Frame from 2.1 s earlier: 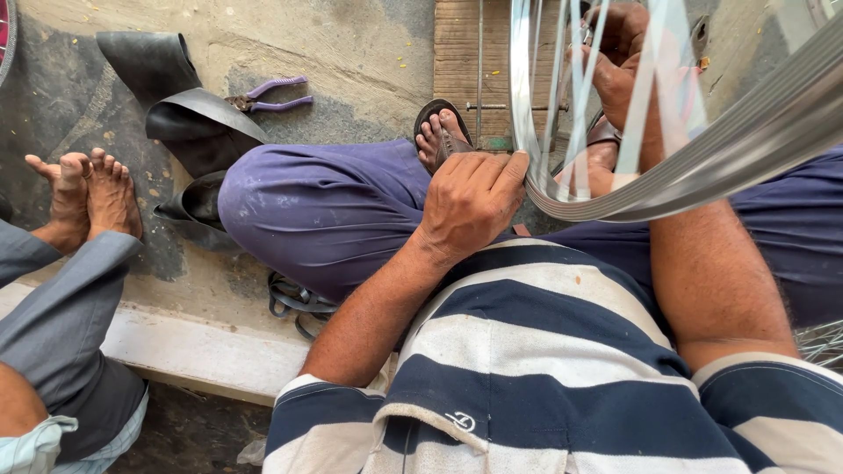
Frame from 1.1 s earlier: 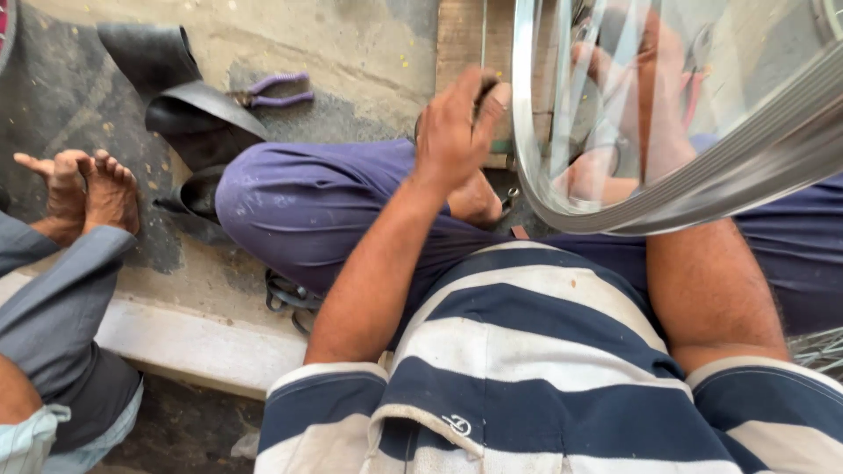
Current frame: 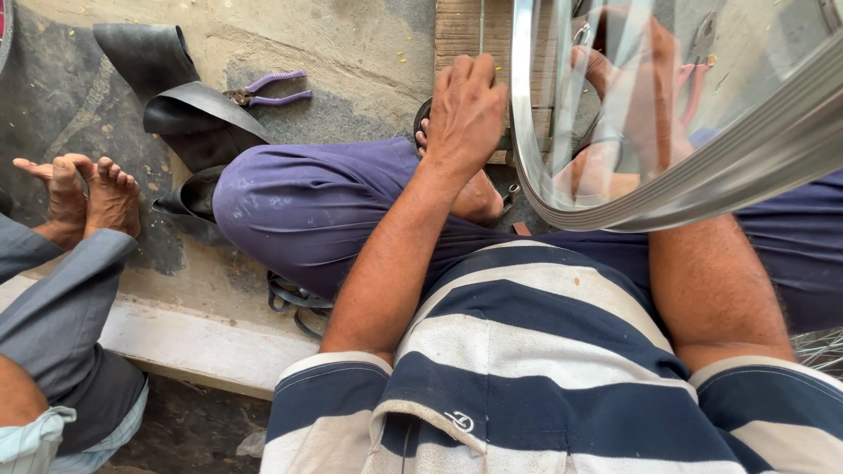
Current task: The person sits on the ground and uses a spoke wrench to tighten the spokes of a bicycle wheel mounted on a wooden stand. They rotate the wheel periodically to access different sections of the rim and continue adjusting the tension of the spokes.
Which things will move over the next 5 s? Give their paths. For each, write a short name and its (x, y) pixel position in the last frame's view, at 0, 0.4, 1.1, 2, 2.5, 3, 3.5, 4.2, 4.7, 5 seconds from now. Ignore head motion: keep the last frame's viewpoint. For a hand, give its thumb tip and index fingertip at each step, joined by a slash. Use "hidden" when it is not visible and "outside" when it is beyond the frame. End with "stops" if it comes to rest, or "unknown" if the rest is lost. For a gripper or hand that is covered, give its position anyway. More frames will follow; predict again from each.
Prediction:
left hand: (495, 100)/(491, 104) (497, 96)/(496, 95) (486, 204)/(482, 187) (496, 353)/(484, 340) (525, 348)/(516, 326) (537, 340)/(526, 324) (588, 261)/(554, 193) (523, 195)/(526, 163) (533, 191)/(532, 164) (542, 210)/(531, 185)

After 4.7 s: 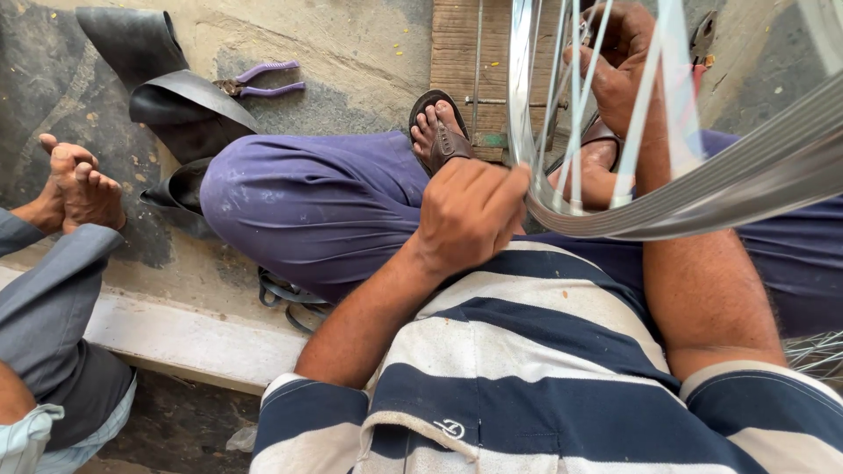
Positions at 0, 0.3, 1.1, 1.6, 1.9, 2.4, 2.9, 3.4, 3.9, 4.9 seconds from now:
silver spoked bicycle wheel: (645, 118) (648, 118) (645, 87) (679, 47) (685, 38) (681, 48) (685, 46) (691, 55) (679, 80) (657, 63)
small round metal spoke wrench: (581, 33) (570, 45) (540, 76) (538, 76) (543, 67) (542, 67) (543, 67) (546, 75) (568, 55) (528, 112)
left hand: (527, 191)/(528, 164) (537, 211)/(527, 186) (509, 40)/(498, 11) (569, 20)/outside (570, 17)/outside (570, 21)/outside (570, 21)/outside (568, 33)/outside (560, 54)/(548, 9) (564, 56)/(565, 25)
right hand: (576, 50)/(588, 23) (576, 53)/(587, 32) (541, 91)/(546, 50) (529, 85)/(547, 57) (531, 81)/(556, 49) (535, 80)/(532, 49) (528, 78)/(560, 60) (539, 90)/(540, 43) (562, 70)/(572, 41) (551, 114)/(514, 84)

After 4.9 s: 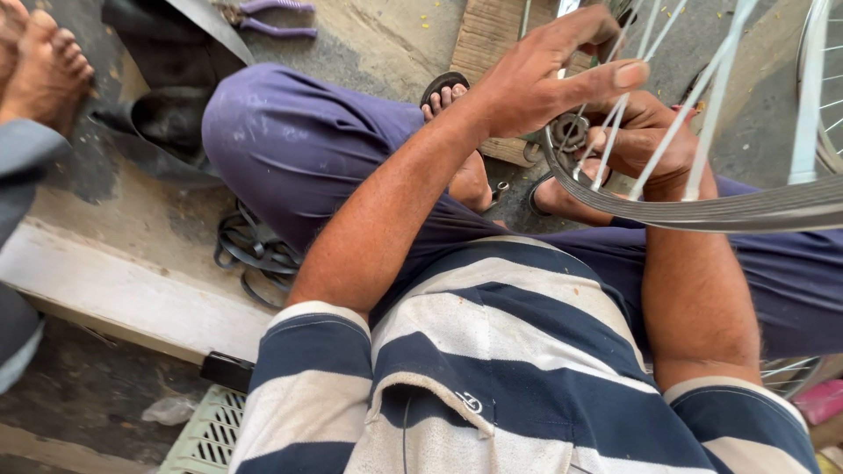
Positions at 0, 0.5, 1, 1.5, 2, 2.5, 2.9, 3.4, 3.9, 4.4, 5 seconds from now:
silver spoked bicycle wheel: (692, 116) (702, 107) (698, 111) (700, 128) (680, 145) (680, 139) (691, 124) (682, 125) (695, 125) (668, 127) (664, 134)
small round metal spoke wrench: (569, 132) (567, 120) (573, 118) (579, 116) (572, 117) (573, 130) (578, 125) (571, 123) (582, 157) (567, 101) (576, 103)
left hand: (622, 88)/(611, 65) (630, 85)/(611, 58) (622, 75)/(616, 7) (600, 65)/outside (600, 72)/(601, 25) (598, 79)/(604, 11) (603, 83)/(607, 16) (600, 78)/(602, 14) (607, 93)/(603, 42) (592, 75)/(592, 19) (589, 84)/(585, 25)
right hand: (592, 138)/(561, 103) (561, 118)/(577, 103) (599, 103)/(605, 87) (579, 115)/(577, 94) (594, 115)/(577, 105) (579, 126)/(568, 102) (570, 135)/(572, 101) (547, 112)/(578, 98) (596, 167)/(568, 136) (576, 108)/(582, 81) (587, 106)/(590, 81)

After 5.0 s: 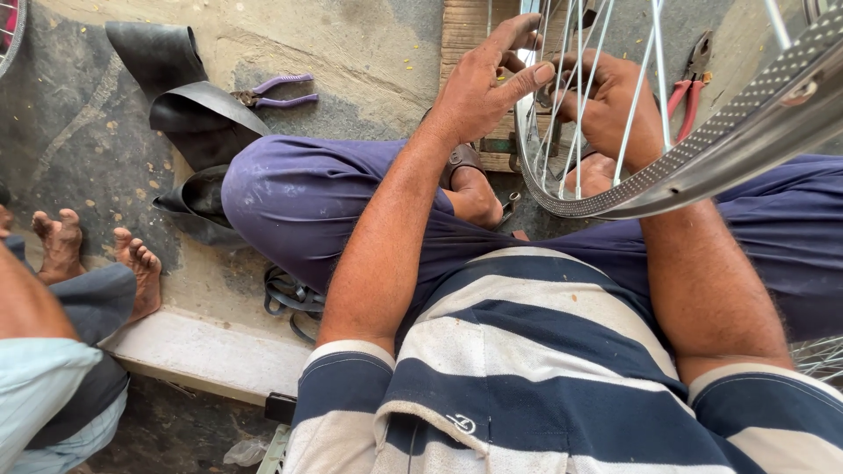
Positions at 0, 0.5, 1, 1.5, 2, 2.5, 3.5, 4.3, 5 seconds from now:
silver spoked bicycle wheel: (645, 103) (645, 103) (646, 104) (649, 108) outside outside outside outside outside
left hand: (549, 75)/(536, 18) (550, 79)/(536, 19) (553, 79)/(537, 19) (556, 79)/(542, 18) (548, 77)/(538, 14) (555, 65)/outside (475, 65)/(478, 43) (511, 209)/(492, 163) (364, 230)/(329, 219)
right hand: (557, 95)/(555, 70) (552, 100)/(547, 78) (532, 115)/(549, 85) (525, 107)/(560, 91) (530, 121)/(533, 85) (533, 105)/(536, 71) (536, 93)/(536, 51) (510, 83)/(496, 45) (506, 69)/(489, 50)

